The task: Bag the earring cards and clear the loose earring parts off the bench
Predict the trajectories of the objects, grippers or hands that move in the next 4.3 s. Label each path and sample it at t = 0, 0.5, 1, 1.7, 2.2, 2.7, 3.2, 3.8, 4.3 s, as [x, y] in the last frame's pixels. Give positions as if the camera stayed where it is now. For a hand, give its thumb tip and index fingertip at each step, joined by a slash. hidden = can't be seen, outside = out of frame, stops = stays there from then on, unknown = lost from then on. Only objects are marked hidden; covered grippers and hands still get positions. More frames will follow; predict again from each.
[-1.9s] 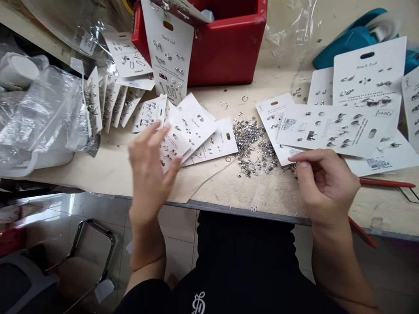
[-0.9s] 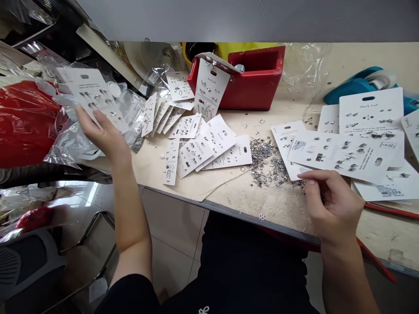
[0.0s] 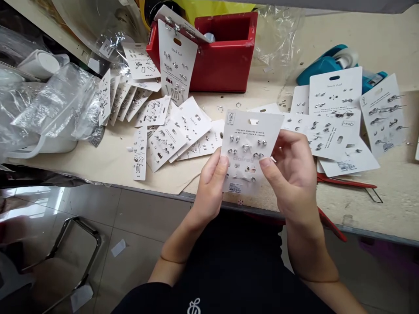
white earring card with silver studs: [249, 153] [248, 161] [248, 157] [240, 146] [233, 141] [239, 142] [239, 142] [238, 145] [265, 153]
left hand: [226, 153]/[239, 141] [230, 161]/[242, 147] [251, 181]/[243, 157] [246, 165]/[238, 148] [237, 166]/[230, 151] [246, 167]/[231, 154] [242, 168]/[231, 155] [233, 170]/[229, 159] [240, 186]/[235, 173]
right hand: [258, 157]/[267, 136] [244, 152]/[250, 134] [248, 145]/[256, 132] [250, 156]/[256, 134] [238, 168]/[245, 167] [241, 169]/[245, 168] [239, 169]/[242, 166] [233, 171]/[239, 169] [241, 176]/[247, 167]

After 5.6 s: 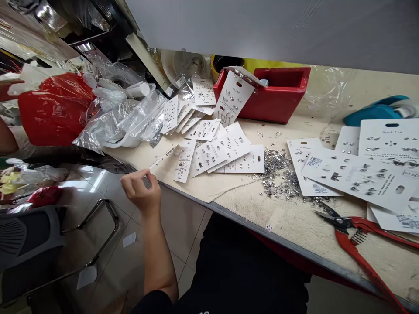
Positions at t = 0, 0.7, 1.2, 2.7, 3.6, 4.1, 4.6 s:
white earring card with silver studs: [164, 159] [176, 154] stops
white earring card with handwritten mark: [170, 115] [171, 113] [154, 107] [267, 204] [286, 189] [291, 191] [309, 188]
left hand: [146, 172]/[148, 171] [181, 120]/[166, 110] [143, 111]/[146, 98] [262, 188]/[277, 192] [280, 196]/[276, 162] unknown

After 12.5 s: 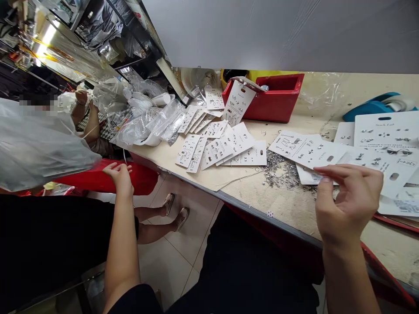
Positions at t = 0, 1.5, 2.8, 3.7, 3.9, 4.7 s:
translucent white plastic bag: [39, 147] [51, 156] [67, 168] [70, 168] [70, 168] [74, 171]
left hand: [121, 158]/[117, 159] [145, 161]/[144, 160] [143, 170]/[144, 164] [151, 170]/[153, 166] [154, 170]/[156, 167] [138, 180]/[121, 170]

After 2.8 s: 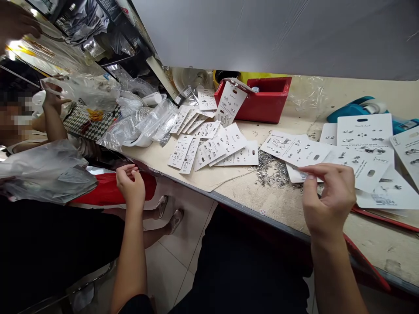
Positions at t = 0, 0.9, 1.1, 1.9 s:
translucent white plastic bag: [46, 173] [50, 172] [50, 173] [55, 176]
left hand: [133, 172]/[134, 167] [142, 173]/[144, 168] [145, 173]/[148, 169] [128, 183]/[109, 173]

